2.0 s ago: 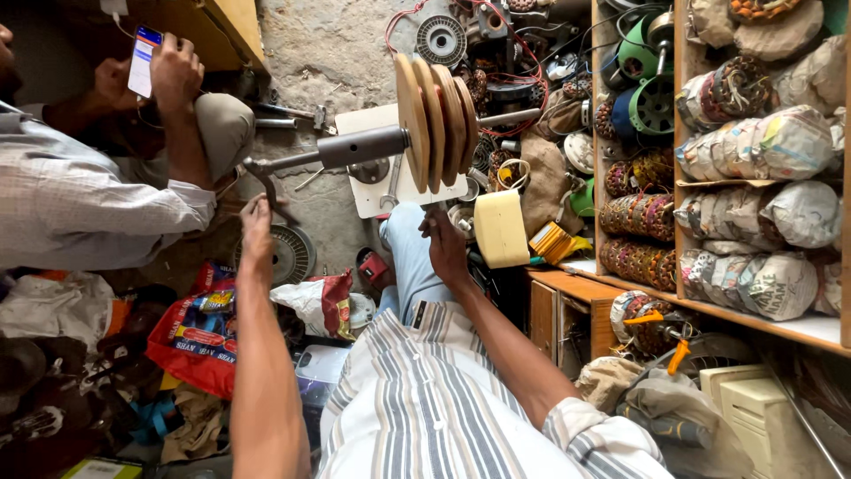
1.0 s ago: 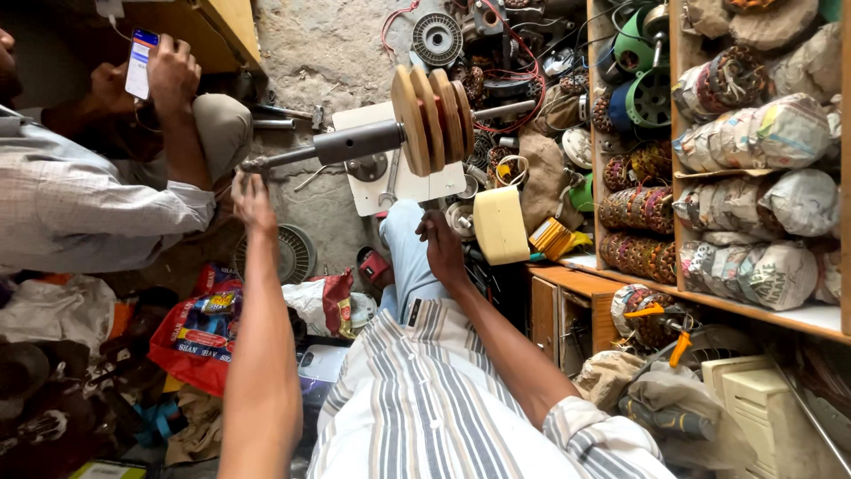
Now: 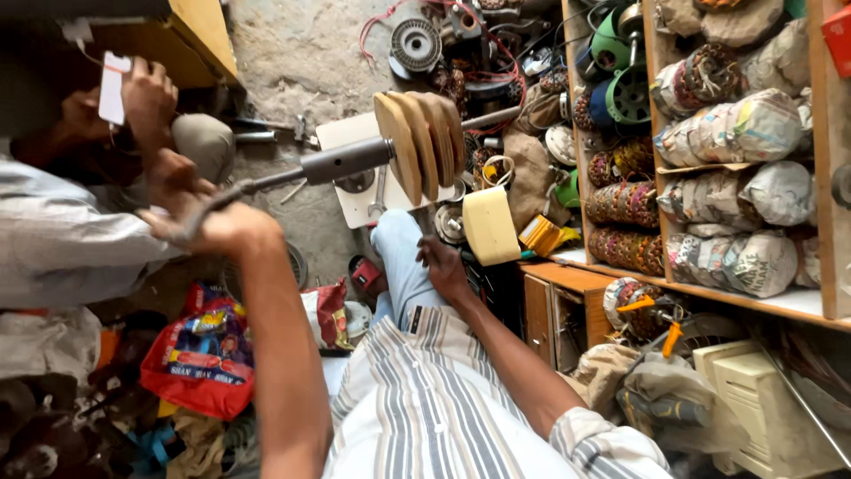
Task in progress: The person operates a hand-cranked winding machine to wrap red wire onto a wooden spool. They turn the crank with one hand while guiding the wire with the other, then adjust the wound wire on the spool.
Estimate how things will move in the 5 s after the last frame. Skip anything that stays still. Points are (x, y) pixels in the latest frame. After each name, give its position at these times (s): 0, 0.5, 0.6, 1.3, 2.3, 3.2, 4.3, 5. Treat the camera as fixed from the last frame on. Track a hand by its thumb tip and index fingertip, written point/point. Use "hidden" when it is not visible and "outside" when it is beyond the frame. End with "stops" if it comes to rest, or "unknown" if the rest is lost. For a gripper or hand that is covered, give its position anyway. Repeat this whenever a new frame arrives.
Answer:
metal crank handle: (210, 208) (241, 130) (240, 141) (224, 222) (251, 239) (254, 201) (248, 181) (212, 120)
stepped wooden spool: (419, 144) (429, 142) (424, 140) (428, 139) (416, 134) (416, 126) (421, 127) (419, 139)
left hand: (145, 209)/(174, 163) (227, 88)/(238, 79) (228, 109)/(244, 102) (208, 234)/(180, 202) (237, 260)/(254, 244) (249, 216)/(268, 209) (248, 187)/(260, 181) (200, 132)/(208, 115)
right hand: (428, 245)/(422, 243) (432, 225)/(425, 217) (430, 227)/(423, 228) (425, 225)/(418, 230) (424, 229)/(417, 233) (421, 228)/(416, 229) (424, 230)/(418, 230) (421, 225)/(415, 222)

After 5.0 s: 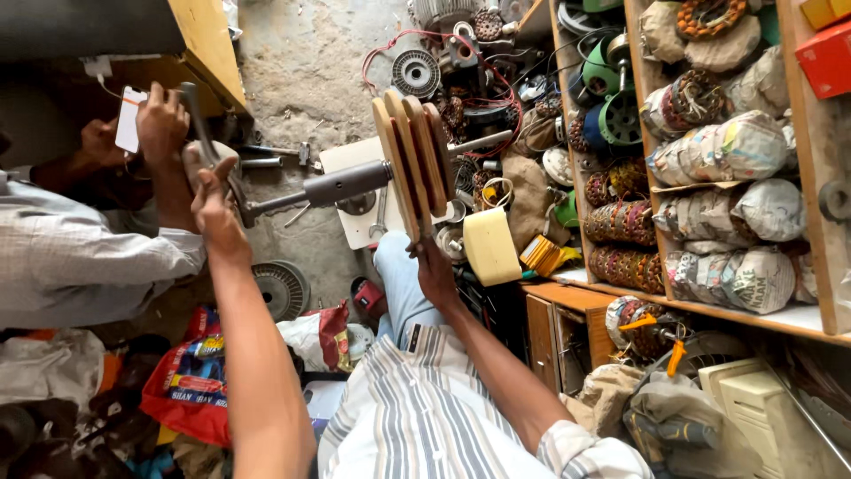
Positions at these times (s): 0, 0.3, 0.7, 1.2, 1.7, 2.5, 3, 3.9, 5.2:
metal crank handle: (213, 153) (244, 215) (248, 262) (235, 171) (252, 261) (244, 207) (193, 216) (243, 257) (210, 239)
stepped wooden spool: (414, 161) (417, 161) (415, 160) (412, 161) (410, 160) (407, 144) (413, 164) (404, 160) (411, 165)
left hand: (202, 165)/(209, 148) (241, 201)/(256, 201) (231, 276)/(244, 258) (206, 168)/(230, 163) (246, 292)/(264, 286) (242, 209)/(254, 204) (187, 218)/(199, 204) (233, 280)/(243, 262) (196, 251)/(202, 229)

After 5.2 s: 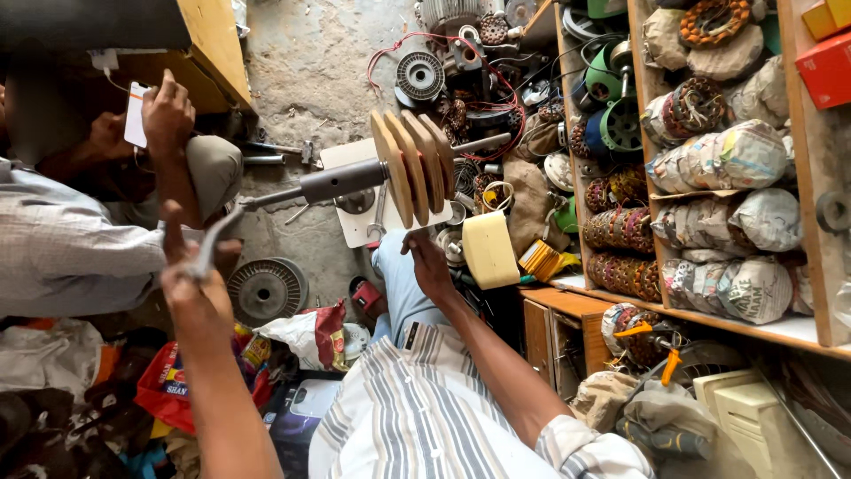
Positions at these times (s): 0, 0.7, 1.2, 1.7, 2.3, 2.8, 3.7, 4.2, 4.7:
metal crank handle: (213, 236) (251, 219) (188, 180) (251, 218) (175, 179) (239, 212) (237, 212) (186, 217) (249, 229)
stepped wooden spool: (412, 166) (414, 152) (407, 165) (414, 154) (401, 161) (408, 157) (408, 158) (403, 167) (401, 150)
left hand: (199, 247)/(205, 225) (241, 225)/(252, 215) (173, 192)/(172, 161) (239, 225)/(251, 221) (165, 192)/(169, 172) (239, 211)/(243, 204) (230, 203)/(248, 198) (155, 232)/(154, 192) (232, 235)/(238, 224)
right hand: (413, 242)/(409, 244) (417, 257)/(412, 259) (418, 267)/(413, 269) (418, 260)/(412, 263) (412, 255)/(408, 257) (414, 261)/(410, 261) stops

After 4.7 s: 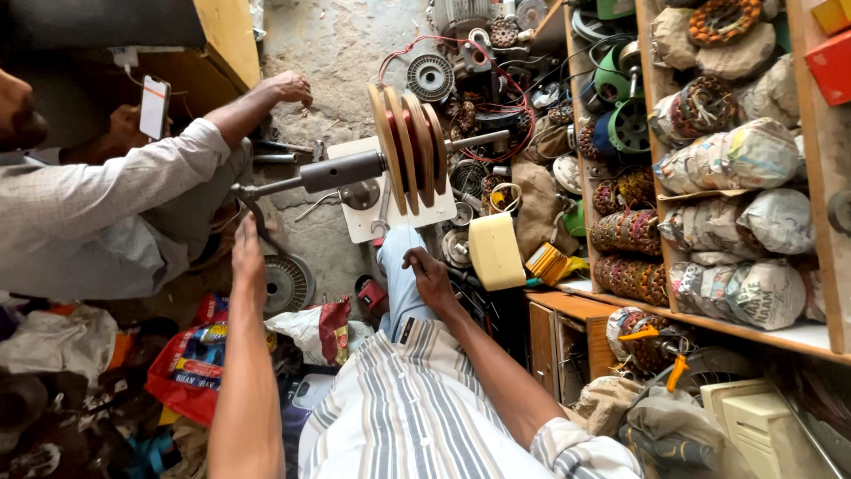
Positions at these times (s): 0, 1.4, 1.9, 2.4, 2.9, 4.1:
metal crank handle: (258, 218) (192, 167) (247, 197) (208, 166) (261, 229) (209, 220)
stepped wooden spool: (407, 146) (398, 146) (406, 143) (407, 167) (415, 144) (401, 164)
left hand: (242, 223)/(249, 213) (170, 173)/(184, 156) (240, 199)/(249, 194) (192, 173)/(217, 160) (243, 236)/(269, 241) (205, 228)/(201, 202)

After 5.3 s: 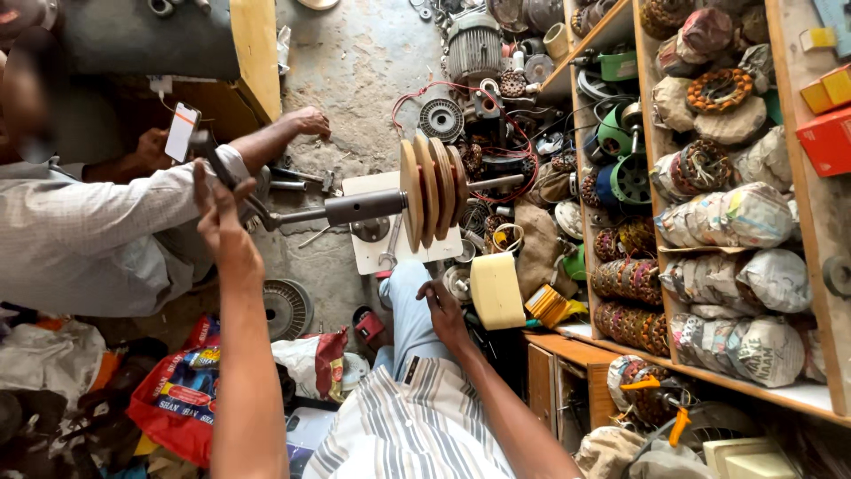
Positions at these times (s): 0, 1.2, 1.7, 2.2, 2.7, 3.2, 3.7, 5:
metal crank handle: (229, 180) (265, 182) (283, 237) (238, 181) (285, 233) (235, 199) (282, 231) (254, 237)
stepped wooden spool: (433, 189) (436, 201) (438, 183) (435, 192) (443, 186) (437, 193) (439, 185) (441, 206)
left hand: (217, 190)/(232, 174) (253, 181)/(265, 173) (273, 256)/(289, 259) (219, 182)/(212, 158) (273, 235)/(275, 226) (225, 209)/(197, 182) (270, 225)/(265, 209) (230, 249)/(226, 221)
right hand: (429, 292)/(423, 294) (436, 276)/(431, 280) (432, 283)/(426, 285) (432, 284)/(427, 285) (434, 285)/(429, 287) (435, 286)/(429, 288) (432, 285)/(428, 286) (437, 296)/(432, 297)

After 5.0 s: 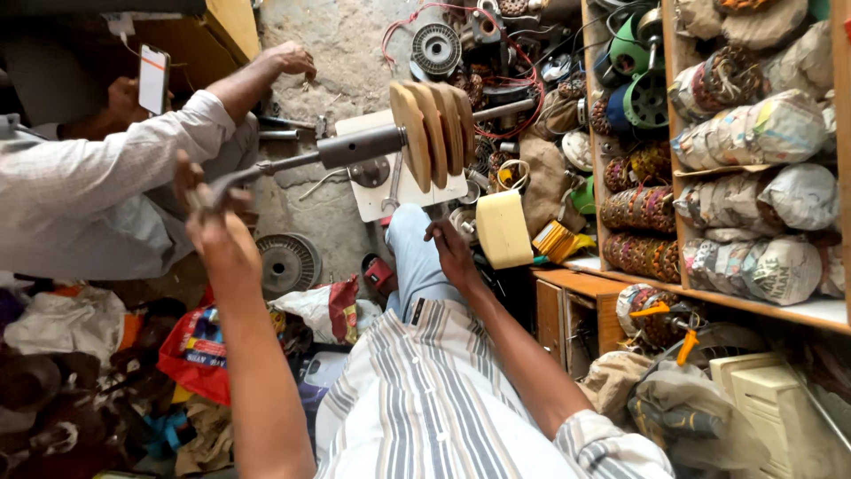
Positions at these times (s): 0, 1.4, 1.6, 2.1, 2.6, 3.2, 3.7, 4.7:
metal crank handle: (229, 182) (257, 173) (267, 200) (227, 111) (259, 206) (242, 120) (260, 212) (257, 216)
stepped wooden spool: (431, 133) (429, 120) (425, 113) (420, 122) (422, 112) (425, 126) (422, 116) (423, 125)
left hand: (203, 197)/(195, 167) (257, 176)/(277, 174) (263, 229)/(272, 214) (210, 113)/(224, 98) (250, 234)/(262, 215) (218, 120)/(244, 111) (251, 243)/(276, 242) (237, 224)/(243, 201)
right hand: (436, 233)/(430, 235) (433, 233)/(429, 234) (434, 230)/(429, 231) (433, 228)/(428, 228) (431, 225)/(426, 226) (431, 225)/(425, 227) (429, 215)/(423, 218) (427, 218)/(421, 221)

